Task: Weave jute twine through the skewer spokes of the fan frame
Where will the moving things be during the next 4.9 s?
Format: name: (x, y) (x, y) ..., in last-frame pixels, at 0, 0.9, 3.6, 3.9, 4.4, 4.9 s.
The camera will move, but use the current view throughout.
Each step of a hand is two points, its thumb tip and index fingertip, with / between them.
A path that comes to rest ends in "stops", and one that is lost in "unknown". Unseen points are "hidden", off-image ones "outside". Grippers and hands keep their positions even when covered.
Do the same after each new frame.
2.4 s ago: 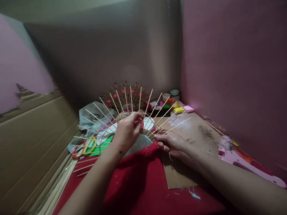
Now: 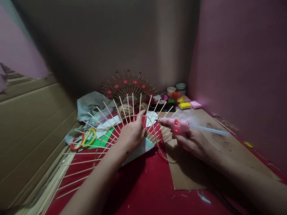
pink hot glue gun: (180, 127) (180, 128) (190, 136) stops
right hand: (176, 133)/(164, 118) (174, 133)/(164, 118) (184, 143)/(174, 126) (184, 142)/(174, 124) stops

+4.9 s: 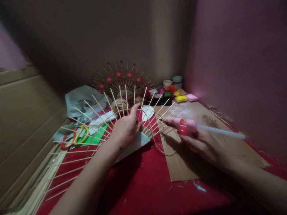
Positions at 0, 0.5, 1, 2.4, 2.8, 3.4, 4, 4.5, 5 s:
pink hot glue gun: (187, 127) (187, 126) (190, 126) (222, 133) stops
jute twine strand: (154, 141) (154, 141) (154, 141) (155, 141) (154, 123) (152, 117) (153, 114) (153, 114) (157, 115)
right hand: (181, 133)/(169, 117) (181, 134)/(171, 117) (183, 134)/(171, 118) (224, 137)/(221, 129) (159, 124)/(157, 124) (155, 117)/(154, 120) (158, 113)/(154, 112) (161, 114)/(152, 109) (164, 111)/(157, 108)

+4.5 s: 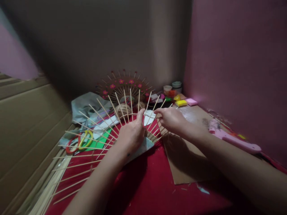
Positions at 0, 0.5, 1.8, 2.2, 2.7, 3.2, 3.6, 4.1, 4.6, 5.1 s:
bamboo skewer fan frame with pale blue base: (131, 142) (130, 141) (128, 136) (130, 132) (131, 131) (129, 132) (130, 133) (130, 133) (131, 133) (132, 135)
jute twine strand: (155, 118) (159, 119) (160, 119) (162, 122) (163, 121) (168, 108) (164, 100) (168, 109) (163, 117) (160, 121)
left hand: (144, 128)/(144, 110) (143, 128)/(145, 113) (145, 113)/(147, 110) (153, 112)/(150, 117) (155, 113)/(148, 115) (153, 113)/(151, 116) (153, 114)/(151, 119) (151, 112)/(150, 117) (151, 112)/(150, 117) (151, 115)/(149, 120)
right hand: (162, 117)/(154, 113) (165, 115)/(159, 112) (166, 115)/(162, 111) (166, 114)/(164, 111) (165, 120)/(163, 127) (170, 100)/(169, 105) (171, 91)/(169, 93) (181, 111)/(180, 115) (168, 120)/(169, 122) (164, 122)/(164, 124)

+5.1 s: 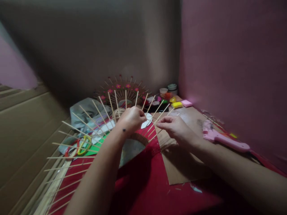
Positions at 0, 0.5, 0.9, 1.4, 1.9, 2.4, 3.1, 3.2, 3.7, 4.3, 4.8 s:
jute twine strand: (154, 124) (155, 126) (155, 127) (155, 128) (155, 129) (157, 131) (157, 133) (157, 134) (161, 134) (163, 132) (163, 132)
left hand: (146, 119)/(145, 124) (145, 120)/(145, 125) (147, 121)/(146, 125) (146, 120)/(144, 125) (147, 125)/(143, 129) (147, 126)/(151, 124) (149, 134)/(152, 126) (148, 133)/(151, 125) (149, 132)/(148, 132) (152, 129)/(151, 126) (151, 129)/(149, 128)
right hand: (158, 125)/(158, 127) (157, 127)/(158, 130) (159, 128)/(158, 131) (159, 129)/(158, 132) (161, 134)/(157, 134) (163, 134)/(161, 134) (164, 136)/(163, 135) (165, 136)/(164, 135) (170, 128)/(169, 129) (170, 127)/(169, 129) (170, 125)/(170, 127)

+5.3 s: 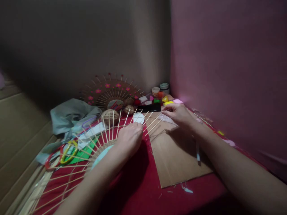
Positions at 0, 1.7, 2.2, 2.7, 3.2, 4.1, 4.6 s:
jute twine strand: (156, 122) (157, 143) (163, 140) (163, 141) (160, 138) (152, 110) (154, 128)
right hand: (163, 111)/(162, 113) (177, 148)/(167, 146) unknown

